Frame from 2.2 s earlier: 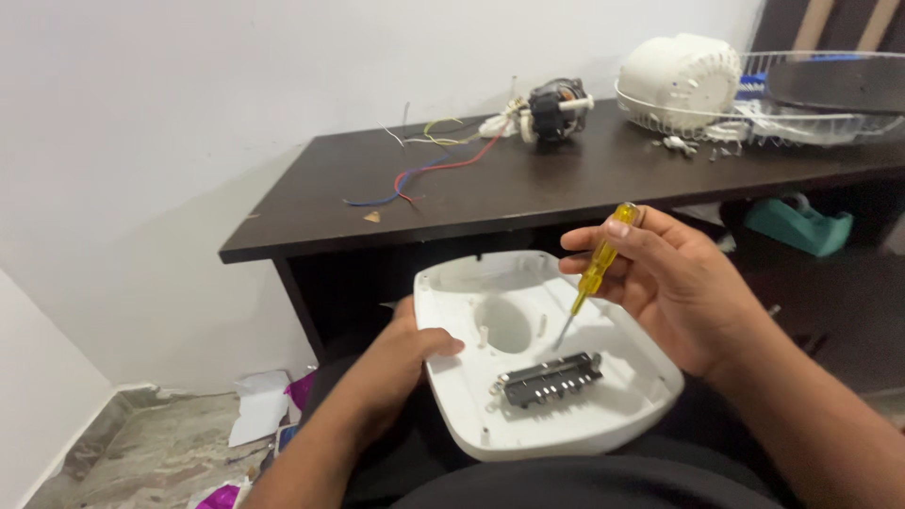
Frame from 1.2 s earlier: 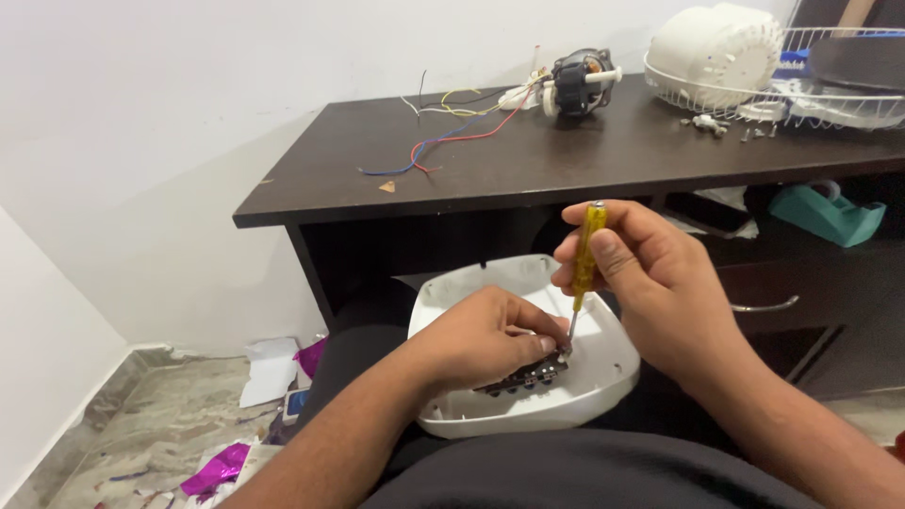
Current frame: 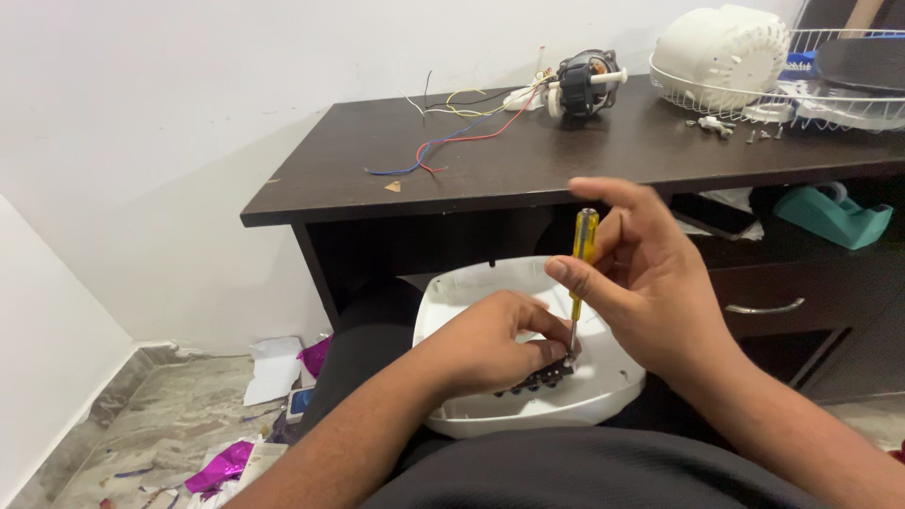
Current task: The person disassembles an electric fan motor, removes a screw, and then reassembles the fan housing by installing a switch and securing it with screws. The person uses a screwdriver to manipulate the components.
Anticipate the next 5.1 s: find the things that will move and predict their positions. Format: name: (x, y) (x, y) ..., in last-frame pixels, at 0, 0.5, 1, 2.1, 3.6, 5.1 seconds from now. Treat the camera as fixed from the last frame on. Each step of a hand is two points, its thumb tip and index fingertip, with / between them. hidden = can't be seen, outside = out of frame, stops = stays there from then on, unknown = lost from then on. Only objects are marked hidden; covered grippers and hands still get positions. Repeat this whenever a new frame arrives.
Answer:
yellow screwdriver: (580, 274) (576, 277) (571, 279) (560, 286) (550, 283) (574, 278)
left hand: (563, 354)/(577, 351) (557, 353)/(574, 353) (560, 366)/(580, 331) (564, 364)/(577, 336) (561, 376)/(575, 336) (567, 382)/(571, 353)
right hand: (553, 267)/(566, 202) (564, 261)/(563, 221) (552, 258)/(570, 229) (555, 257)/(536, 223) (543, 251)/(534, 236) (560, 249)/(542, 229)

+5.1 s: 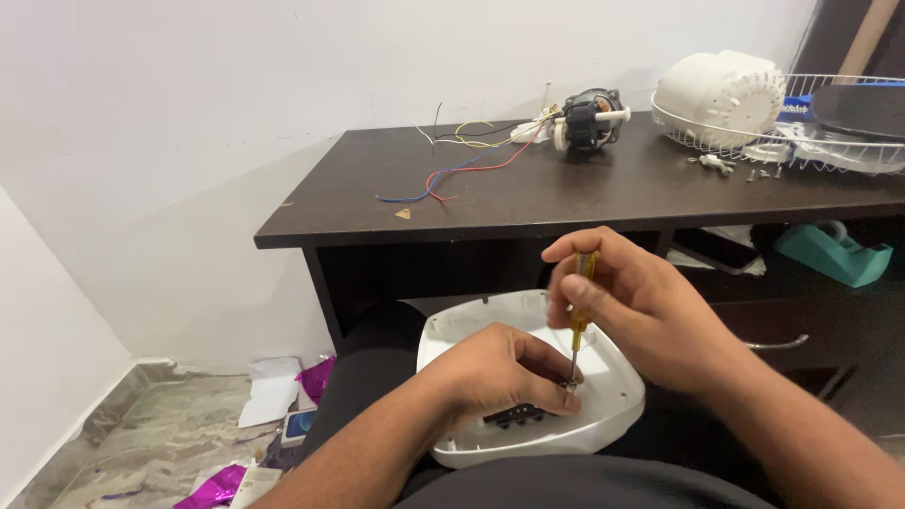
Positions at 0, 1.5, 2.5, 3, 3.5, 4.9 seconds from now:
yellow screwdriver: (580, 311) (583, 325) (573, 339) (577, 320) (571, 344) (597, 191)
right hand: (566, 282)/(548, 263) (576, 337)/(594, 315) (559, 334)/(585, 319) (586, 354)/(581, 334) (576, 352)/(591, 331) (581, 349)/(552, 313)

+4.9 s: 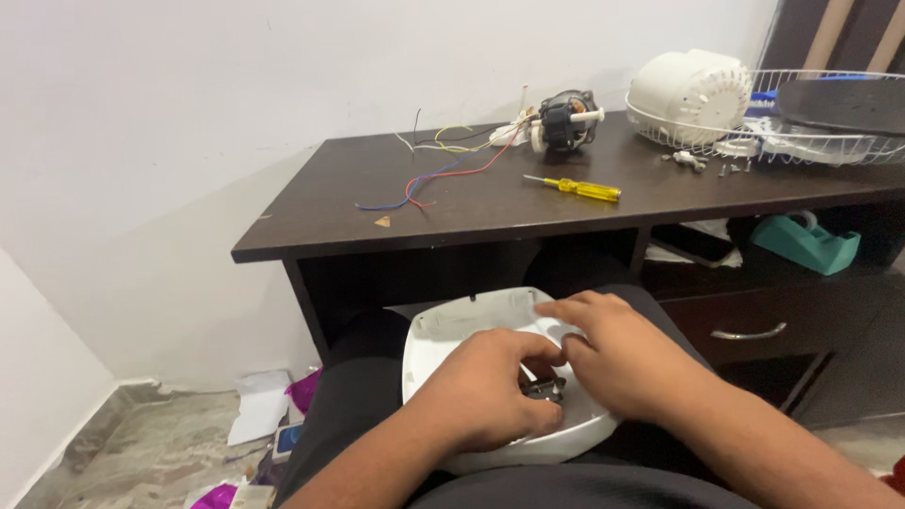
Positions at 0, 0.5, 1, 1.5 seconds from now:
white plastic fan base with switch: (509, 378) (515, 381) (577, 353) (671, 247)
left hand: (548, 417)/(554, 372) (424, 336)/(392, 333) (475, 294)/(520, 304) (717, 434)/(622, 238)
right hand: (569, 347)/(539, 312) (604, 359)/(532, 311) (690, 302)/(678, 255) (707, 270)/(662, 272)

